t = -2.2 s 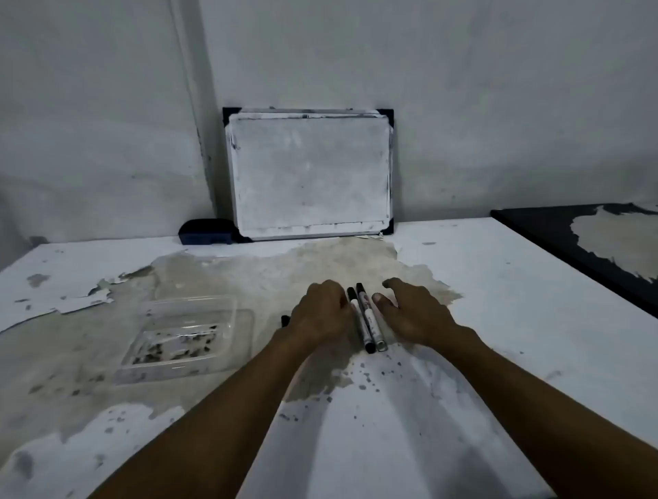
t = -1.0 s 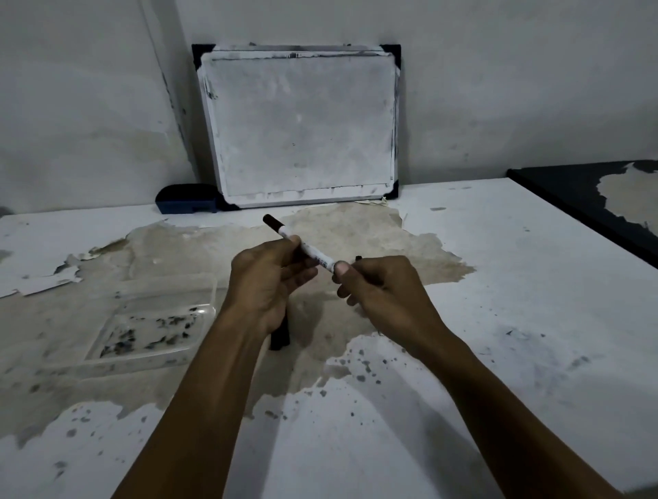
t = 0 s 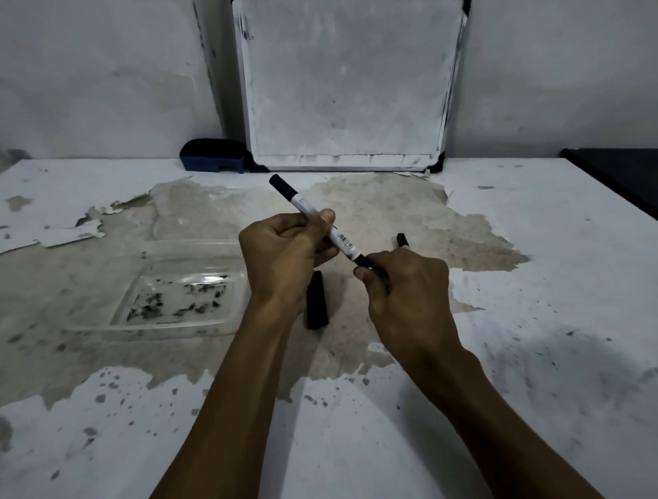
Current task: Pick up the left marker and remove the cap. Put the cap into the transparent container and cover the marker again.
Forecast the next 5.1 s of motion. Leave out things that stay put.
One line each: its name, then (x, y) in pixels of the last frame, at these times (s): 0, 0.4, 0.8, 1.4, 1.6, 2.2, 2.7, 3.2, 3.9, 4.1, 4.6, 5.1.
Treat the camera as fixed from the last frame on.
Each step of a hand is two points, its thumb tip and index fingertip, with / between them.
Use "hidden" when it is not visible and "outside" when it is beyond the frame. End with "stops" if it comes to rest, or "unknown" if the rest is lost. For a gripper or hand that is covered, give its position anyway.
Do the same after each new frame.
white marker with black cap: (317, 218) (308, 217) (327, 238) (330, 237) (324, 229) (320, 234) (310, 220) (56, 203) outside (40, 233) (204, 230) (202, 221)
short black end cap: (365, 263) (369, 304) (367, 308) stops
slim black ink cartridge: hidden hidden hidden hidden hidden (353, 282) (365, 270) (215, 245) (172, 303) (189, 303) stops
left hand: (329, 214)/(329, 220) (313, 210)/(319, 218) (337, 239)/(335, 240) (343, 236)/(333, 233) (338, 230)/(326, 228) (334, 231)/(326, 231) (325, 218)/(320, 223) (73, 191)/(85, 200) (0, 236)/(19, 246) (46, 216)/(61, 223) (211, 217)/(222, 226) (211, 210)/(220, 219)
right hand: (357, 260)/(356, 262) (359, 294)/(376, 304) (356, 297)/(376, 295) (349, 294)/(372, 294) (351, 293)/(372, 291) (351, 282)/(367, 279) (356, 263)/(362, 260) (206, 264)/(219, 238) (171, 289)/(173, 272) (203, 253)/(212, 236) (320, 304)/(321, 262) (328, 299)/(330, 268)

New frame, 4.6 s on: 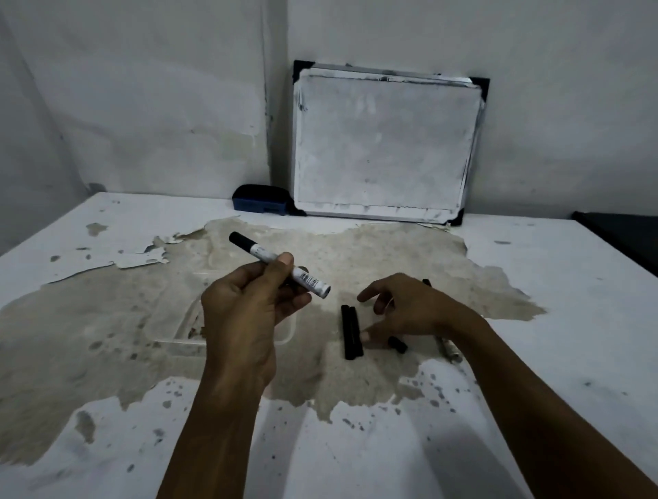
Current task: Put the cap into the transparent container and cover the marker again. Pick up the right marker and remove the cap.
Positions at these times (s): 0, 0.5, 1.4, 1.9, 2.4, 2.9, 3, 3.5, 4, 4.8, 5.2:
white marker with black cap: (280, 265) (279, 257) (363, 253) (369, 256) (354, 276) (364, 276) (364, 275) (373, 269) (402, 287) (418, 320) (423, 320)
worn cream marker with black cap: (447, 345) (447, 345) (447, 345) (447, 345) (447, 345) (447, 345) (447, 345) (447, 345) (447, 345) (460, 299) (408, 276)
short black end cap: (397, 345) (397, 345) (397, 345) (397, 345) (400, 334) (421, 282) (420, 287) (423, 304) (416, 331) (418, 354) (421, 354)
short gray-white end cap: (454, 357) (454, 357) (454, 357) hidden hidden hidden hidden hidden hidden hidden (442, 326)
slim black ink cartridge: (357, 331) (364, 328) (435, 235) (419, 241) hidden hidden hidden hidden hidden hidden hidden
left hand: (286, 255)/(294, 263) (285, 250)/(292, 257) (365, 244)/(376, 247) (378, 246)/(386, 249) (362, 265)/(370, 269) (373, 267)/(378, 274) (372, 268)/(376, 273) (385, 268)/(381, 272) (411, 281)/(403, 289) (434, 319)/(409, 304) (398, 253)/(415, 267)
right hand: (358, 336)/(357, 300) (364, 333)/(365, 305) (449, 236)/(460, 231) (425, 256)/(420, 237) (393, 332)/(392, 326) (409, 293)/(417, 269) (408, 298)/(416, 274) (403, 313)/(415, 303) (420, 335)/(433, 319) (453, 321)/(453, 338) (425, 304)/(408, 325)

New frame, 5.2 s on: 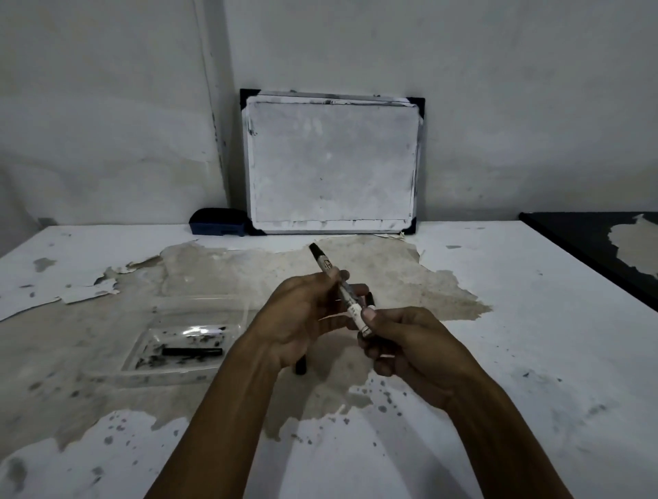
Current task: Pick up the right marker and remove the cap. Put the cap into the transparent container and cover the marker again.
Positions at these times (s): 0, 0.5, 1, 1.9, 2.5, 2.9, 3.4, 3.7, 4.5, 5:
worn cream marker with black cap: (340, 288) (303, 298) (278, 292) (326, 307) (318, 281) (319, 287) (316, 277) (314, 279) (313, 290) (316, 305)
short gray-white end cap: (368, 333) (384, 334) (397, 334) (402, 347) stops
left hand: (336, 266)/(354, 278) (318, 286)/(325, 294) (290, 276)/(295, 285) (341, 304)/(327, 296) (327, 279)/(315, 272) (328, 285)/(316, 276) (329, 280)/(319, 275) (326, 279)/(317, 278) (325, 287)/(316, 289) (329, 297)/(318, 301)
right hand: (360, 313)/(348, 335) (329, 337)/(333, 367) (383, 337)/(400, 344) (387, 337)/(409, 323) (388, 334)/(407, 322) (386, 335)/(400, 317) (376, 342)/(387, 326) (369, 346)/(383, 329) (344, 338)/(359, 317) (347, 345)/(357, 323)

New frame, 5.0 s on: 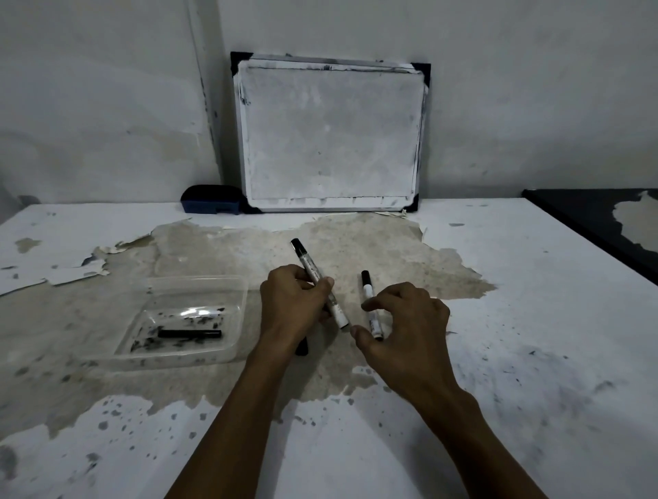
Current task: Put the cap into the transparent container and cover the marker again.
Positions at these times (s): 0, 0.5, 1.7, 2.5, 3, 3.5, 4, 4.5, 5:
worn cream marker with black cap: (320, 284) (321, 285) (323, 271) (317, 266) (162, 225) (5, 283) (88, 262) (211, 249) (268, 241)
thick black ink cartridge: hidden hidden (354, 294) (357, 290) (309, 254) (158, 336) (166, 345) stops
thick black ink cartridge: (302, 347) (302, 347) (302, 347) (302, 347) (302, 347) (302, 347) (294, 334) (286, 322) (340, 231)
left hand: (331, 276)/(320, 280) (334, 279)/(325, 285) (331, 263)/(335, 274) (324, 255)/(328, 267) (171, 211)/(172, 219) (19, 265)/(22, 274) (96, 245)/(100, 253) (218, 236)/(224, 247) (270, 230)/(280, 240)
right hand: (351, 325)/(362, 302) (346, 331)/(358, 311) (349, 298)/(357, 292) (353, 295)/(360, 281) (333, 261)/(340, 249) (161, 331)/(162, 321) (209, 297)/(214, 287) (296, 322)/(311, 323) (346, 246)/(351, 229)

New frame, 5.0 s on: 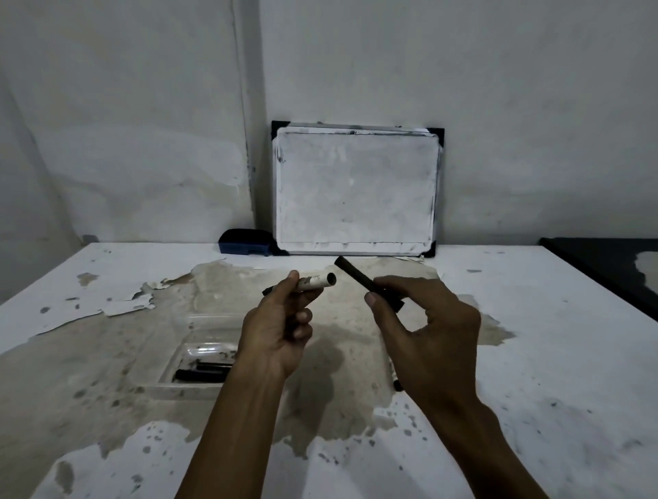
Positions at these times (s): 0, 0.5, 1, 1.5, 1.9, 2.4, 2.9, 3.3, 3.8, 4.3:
worn cream marker with black cap: (300, 285) (308, 283) (346, 295) (359, 304) (355, 310) (354, 313) (353, 312) (359, 306) (376, 305) (370, 351)
short gray-white end cap: (419, 371) (419, 371) (419, 371) (419, 371) (419, 371) (431, 347) (406, 322) (407, 340) (403, 355) (376, 388)
thick black ink cartridge: (368, 283) (380, 307) (353, 265) (373, 286) (369, 292) (376, 302) hidden hidden hidden hidden
left hand: (303, 275)/(311, 284) (313, 273)/(318, 286) (349, 289)/(362, 299) (361, 297)/(375, 306) (356, 302)/(364, 311) (353, 306)/(361, 312) (359, 302)/(363, 314) (364, 296)/(366, 302) (381, 300)/(381, 301) (387, 341)/(365, 344)
right hand: (372, 294)/(375, 279) (382, 313)/(378, 299) (377, 302)/(396, 259) (372, 317)/(376, 279) (401, 321)/(408, 292) (426, 351)/(431, 341) (400, 331)/(406, 312) (392, 345)/(400, 331) (401, 363)/(399, 355) (405, 343)/(404, 335)

